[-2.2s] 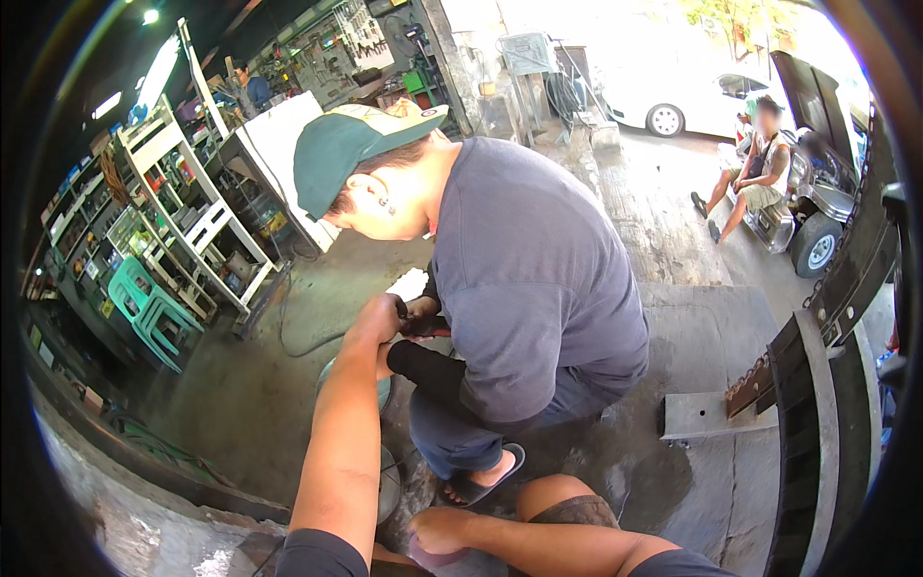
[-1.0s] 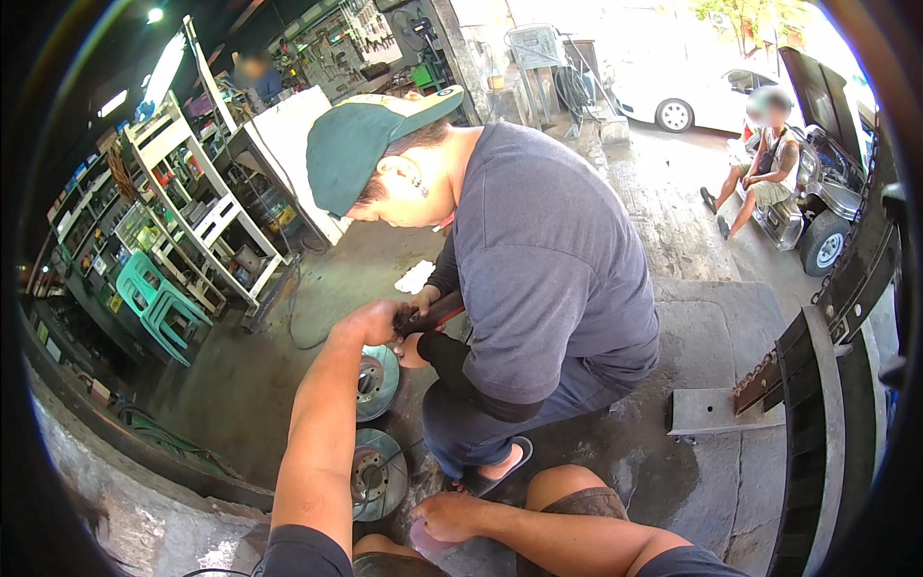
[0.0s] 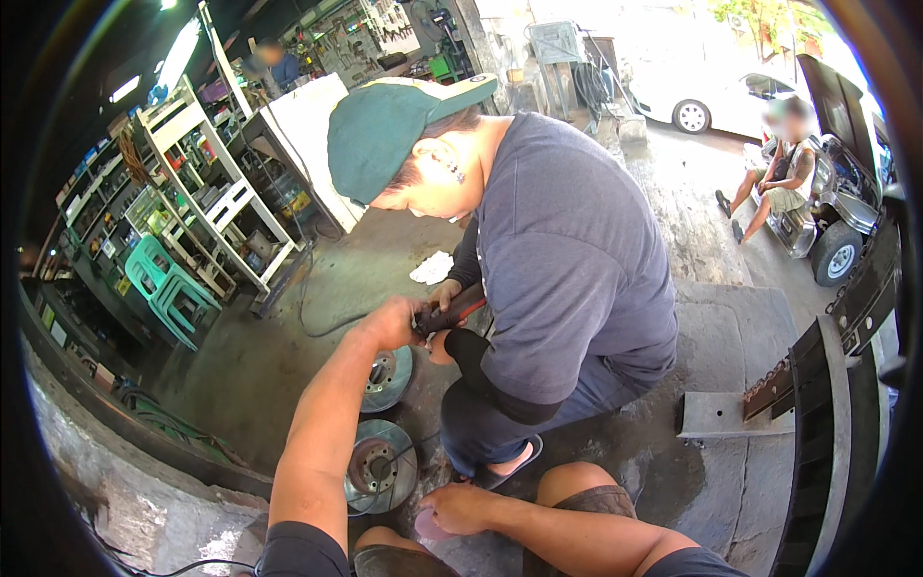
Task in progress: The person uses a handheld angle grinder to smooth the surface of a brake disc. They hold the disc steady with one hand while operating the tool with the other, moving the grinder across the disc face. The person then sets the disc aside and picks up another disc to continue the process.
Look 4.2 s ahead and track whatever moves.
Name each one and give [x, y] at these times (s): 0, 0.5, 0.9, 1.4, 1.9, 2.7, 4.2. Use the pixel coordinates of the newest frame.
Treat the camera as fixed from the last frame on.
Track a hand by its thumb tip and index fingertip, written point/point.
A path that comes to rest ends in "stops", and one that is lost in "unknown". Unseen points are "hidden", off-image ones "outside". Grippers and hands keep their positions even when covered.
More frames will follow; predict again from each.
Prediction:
left hand: [422, 347]/[427, 321] [423, 330]/[434, 320] [416, 313]/[420, 316] [412, 332]/[406, 325] [395, 313]/[394, 324] [404, 307]/[401, 322] [390, 380]/[390, 376]

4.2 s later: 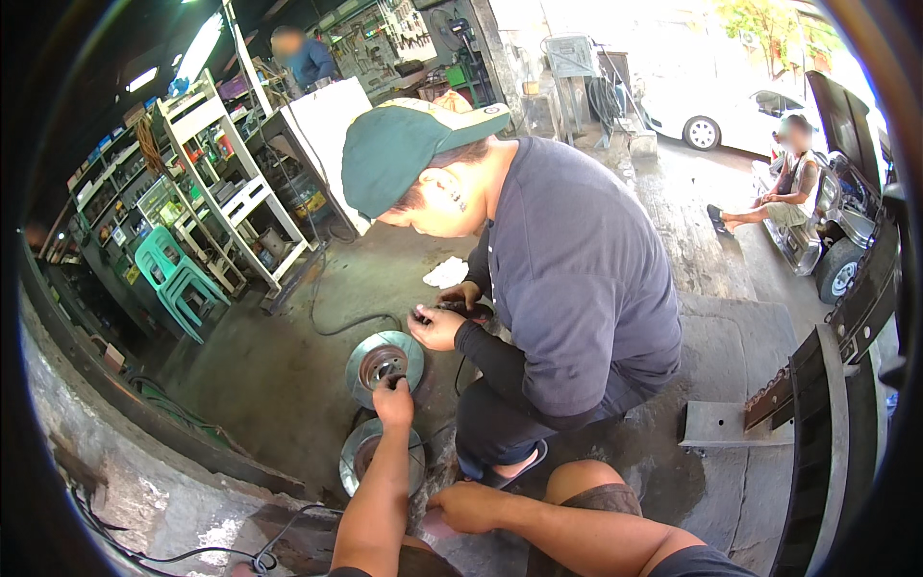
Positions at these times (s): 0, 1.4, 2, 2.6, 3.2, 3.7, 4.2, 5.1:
left hand: [401, 379]/[401, 376] [400, 346]/[400, 342] [410, 314]/[406, 310] [423, 326]/[424, 320] [431, 336]/[430, 326] [432, 329]/[432, 321] [434, 332]/[431, 324] [431, 333]/[427, 330]

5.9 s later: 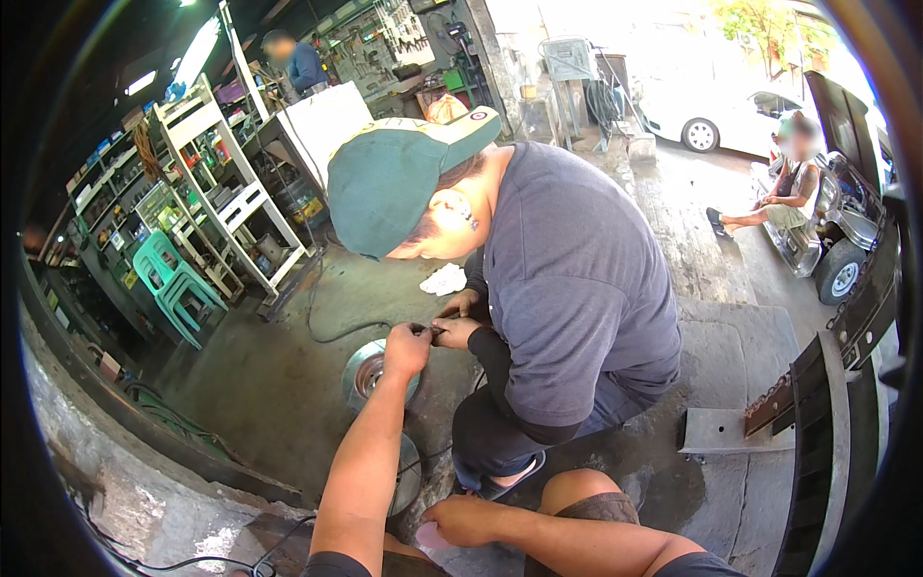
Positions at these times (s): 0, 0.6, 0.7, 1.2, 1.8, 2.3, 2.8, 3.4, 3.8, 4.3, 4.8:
black and red rotary grinder: [450, 322] [448, 323] [450, 323] [449, 323] [444, 326] [444, 326] [444, 323] [450, 339] [448, 351] stops
left hand: [428, 334]/[422, 332] [426, 335]/[422, 336] [430, 332]/[425, 333] [425, 329]/[422, 337] [428, 333]/[427, 343] [422, 327]/[417, 339] [415, 325]/[413, 335] [422, 332]/[421, 339] [423, 356]/[420, 361] [423, 361]/[419, 361] [419, 375]/[414, 365]

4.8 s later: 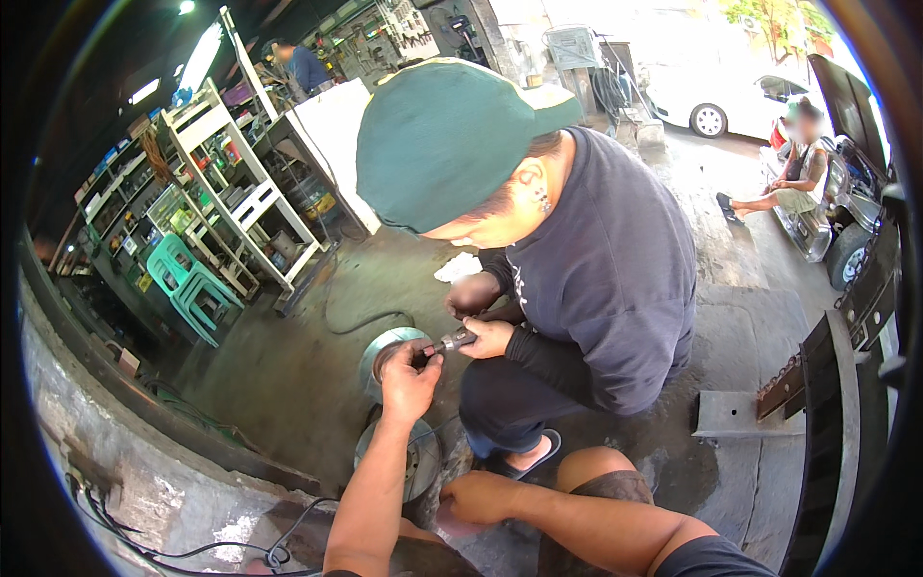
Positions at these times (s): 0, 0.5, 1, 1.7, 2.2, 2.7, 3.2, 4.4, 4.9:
maroon sanding disc: [459, 519] [484, 507] [485, 514] [463, 467] [423, 467] hidden hidden hidden hidden
black and red rotary grinder: [461, 339] [465, 336] [463, 335] [477, 329] [475, 324] [461, 344] [473, 342] [468, 356] [469, 355]
left hand: [435, 358]/[430, 349] [442, 349]/[436, 345] [437, 349]/[431, 342] [453, 451]/[448, 441] [437, 473]/[408, 453] [430, 368]/[429, 357] [421, 371]/[421, 362] [422, 378]/[422, 372] [417, 380]/[417, 375]
right hand: [458, 509]/[445, 502] [436, 494]/[465, 489] [436, 503]/[469, 504] [472, 433]/[475, 416] [465, 346]/[457, 329] [446, 366]/[439, 347] [437, 371]/[435, 357] [434, 379]/[435, 366] [432, 380]/[431, 371]

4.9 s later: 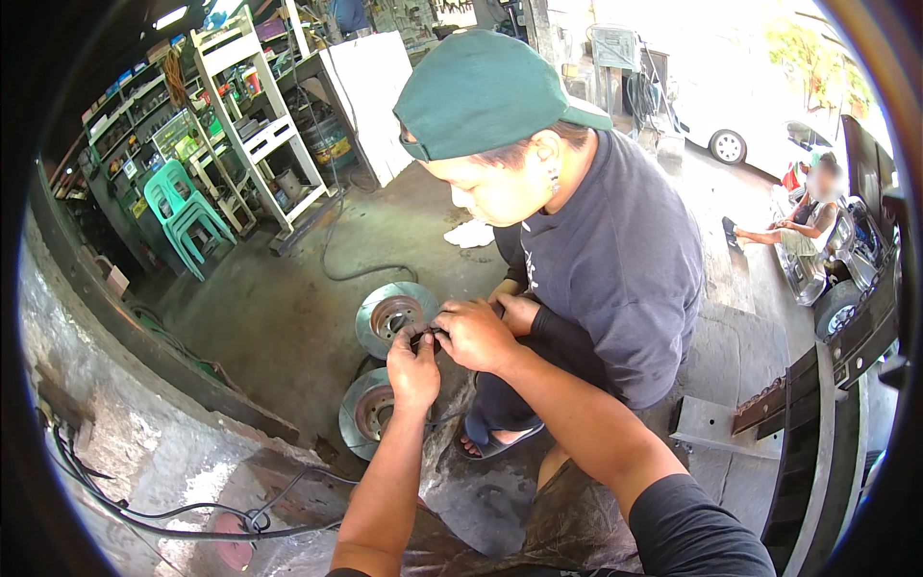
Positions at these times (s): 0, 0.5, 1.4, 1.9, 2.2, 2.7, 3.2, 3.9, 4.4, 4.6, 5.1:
left hand: [426, 334]/[426, 330] [423, 335]/[422, 332] [429, 338]/[427, 334] [428, 338]/[425, 334] [426, 340]/[424, 336] [404, 339]/[400, 330] [398, 329]/[397, 319] [398, 328]/[394, 317] [405, 330]/[398, 321] [414, 327]/[406, 319] [427, 325]/[418, 317]
right hand: [440, 336]/[441, 327] [440, 336]/[441, 323] [442, 339]/[444, 327] [440, 338]/[442, 322] [439, 342]/[438, 323] [416, 346]/[420, 338] [411, 343]/[418, 336] [418, 341]/[419, 336] [415, 337]/[417, 333] [419, 336]/[421, 330] [463, 332]/[464, 329]

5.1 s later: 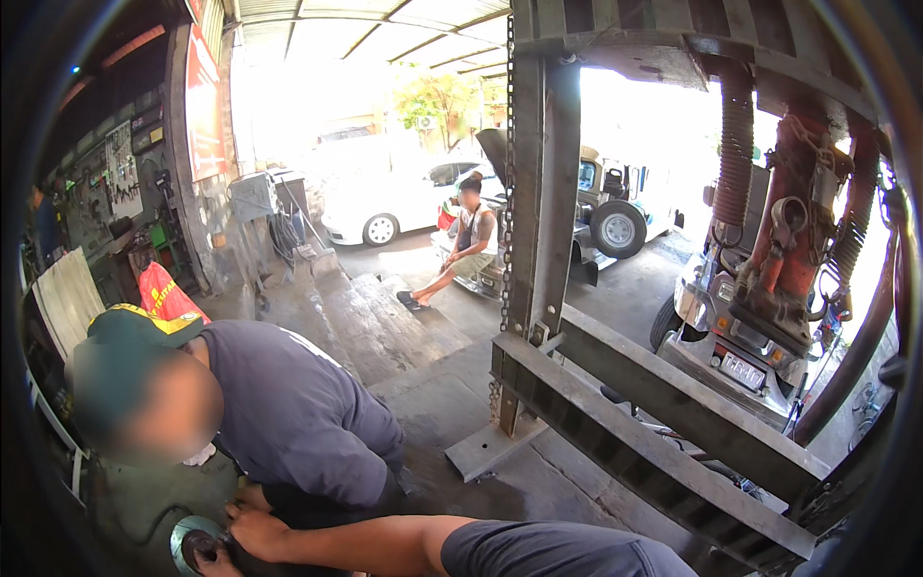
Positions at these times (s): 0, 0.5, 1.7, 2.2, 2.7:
left hand: [218, 544]/[209, 542] [225, 543]/[216, 543] [228, 552]/[210, 550] outside outside
right hand: [243, 534]/[243, 532] [243, 542]/[235, 531] [232, 572]/[208, 559] outside outside

